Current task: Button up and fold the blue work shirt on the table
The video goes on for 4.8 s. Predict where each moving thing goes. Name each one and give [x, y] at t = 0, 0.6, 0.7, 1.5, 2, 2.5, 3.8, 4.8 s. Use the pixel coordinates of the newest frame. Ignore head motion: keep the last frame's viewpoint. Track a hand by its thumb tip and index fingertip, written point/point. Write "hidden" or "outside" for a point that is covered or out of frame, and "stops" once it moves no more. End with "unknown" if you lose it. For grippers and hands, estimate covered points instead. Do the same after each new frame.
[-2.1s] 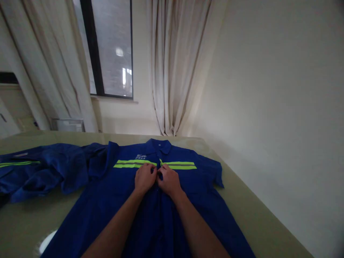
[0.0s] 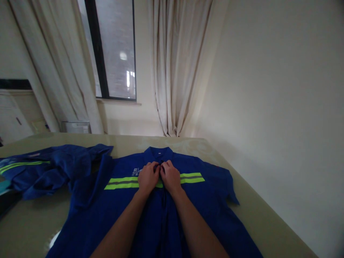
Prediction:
left hand: [158, 167]/[159, 166] [156, 164]/[159, 166] [157, 164]/[159, 166] [157, 172]/[163, 170] outside/[175, 238] [170, 251]/[174, 223] outside outside
right hand: [161, 168]/[161, 169] [159, 168]/[158, 170] [160, 168]/[159, 169] [174, 159]/[170, 159] [163, 164]/[164, 160] [167, 184]/[166, 173] outside outside

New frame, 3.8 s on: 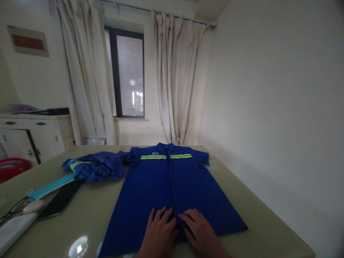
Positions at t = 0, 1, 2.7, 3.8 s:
blue work shirt with reflective stripes: [170, 188] [173, 186] [128, 158] [119, 169]
left hand: [176, 230]/[179, 221] [171, 224]/[175, 227] [103, 126]/[105, 122] [164, 192]/[168, 186]
right hand: [184, 231]/[176, 218] [187, 227]/[180, 217] [209, 215]/[209, 213] [168, 191]/[164, 183]

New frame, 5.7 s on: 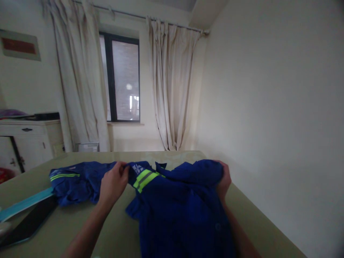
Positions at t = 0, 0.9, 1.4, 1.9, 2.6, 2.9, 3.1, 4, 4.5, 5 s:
blue work shirt with reflective stripes: [180, 208] [159, 218] [147, 217] [136, 220] [161, 201] [166, 197] [166, 193] [165, 191] [164, 193] [162, 200]
left hand: [130, 168]/[129, 167] [153, 216]/[154, 198] [140, 205]/[146, 194] [133, 211]/[138, 200] [158, 219]/[155, 200] [159, 196]/[158, 184] [158, 185]/[157, 178] [127, 165]/[128, 163] [165, 198]/[164, 187] [171, 256]/[172, 227]
right hand: [213, 169]/[213, 161] [181, 189]/[182, 177] [163, 203]/[159, 194] [141, 215]/[144, 184] [173, 205]/[174, 189] [173, 193]/[172, 184] [174, 183]/[170, 177] [176, 184]/[173, 178] [178, 171]/[175, 169] [205, 228]/[200, 216]

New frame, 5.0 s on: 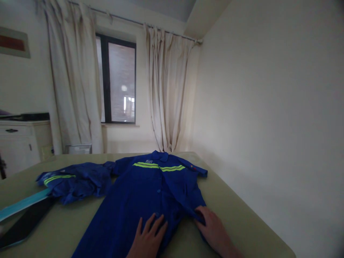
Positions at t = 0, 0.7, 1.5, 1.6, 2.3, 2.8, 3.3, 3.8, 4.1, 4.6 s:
blue work shirt with reflective stripes: [159, 197] [158, 197] [161, 201] [161, 201] [161, 189] [161, 190] [161, 191] [160, 186] stops
left hand: [167, 248]/[168, 223] [185, 239]/[185, 215] [177, 246]/[181, 227] [174, 249]/[181, 226] [166, 217]/[161, 198] [162, 232]/[164, 212] [155, 203]/[157, 207] [155, 199]/[153, 199] [155, 202]/[153, 206] [154, 207]/[156, 208]
right hand: [198, 222]/[193, 211] [188, 196]/[181, 173] outside/[172, 221] outside/[171, 236] [185, 180]/[181, 184] [182, 221]/[176, 209] [171, 189]/[172, 191] [162, 191]/[159, 194] [159, 198]/[157, 194] [159, 203]/[155, 199]

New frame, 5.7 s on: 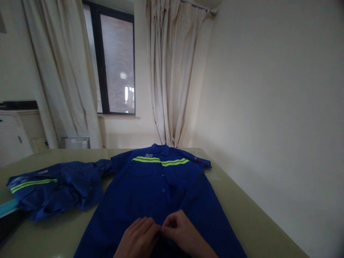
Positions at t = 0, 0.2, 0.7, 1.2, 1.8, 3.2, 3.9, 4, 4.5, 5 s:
blue work shirt with reflective stripes: [163, 192] [163, 193] [163, 196] [164, 201] [164, 206] stops
left hand: [154, 231]/[159, 234] [152, 236]/[158, 234] [155, 239]/[156, 236] [154, 233]/[160, 228] [158, 235]/[158, 229] [157, 231]/[157, 225] [157, 234]/[157, 227] [157, 233]/[157, 227] [158, 238]/[156, 237] [159, 241]/[157, 242]
right hand: [162, 232]/[163, 231] [162, 230]/[160, 234] [152, 240]/[157, 232] [157, 221]/[159, 228] [159, 231]/[160, 227] [159, 232]/[158, 227] [159, 228]/[160, 231] stops

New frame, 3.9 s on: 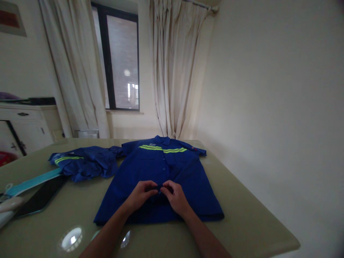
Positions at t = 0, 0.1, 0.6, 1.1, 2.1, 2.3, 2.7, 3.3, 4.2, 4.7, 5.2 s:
left hand: [159, 191]/[159, 189] [159, 190]/[159, 189] [160, 194]/[159, 196] [161, 196]/[159, 198] [164, 190]/[165, 192] [163, 191]/[166, 188] [164, 185]/[167, 187] [168, 184]/[167, 180] [167, 182]/[168, 183] [166, 180]/[166, 179] [162, 181]/[164, 180]
right hand: [161, 188]/[162, 190] [161, 187]/[162, 190] [161, 187]/[162, 193] [162, 185]/[165, 194] [167, 191]/[168, 184] [170, 193]/[169, 185] [169, 183]/[171, 176] [167, 185]/[170, 179] [174, 183]/[169, 186] [172, 181]/[167, 180] [168, 180]/[168, 183]

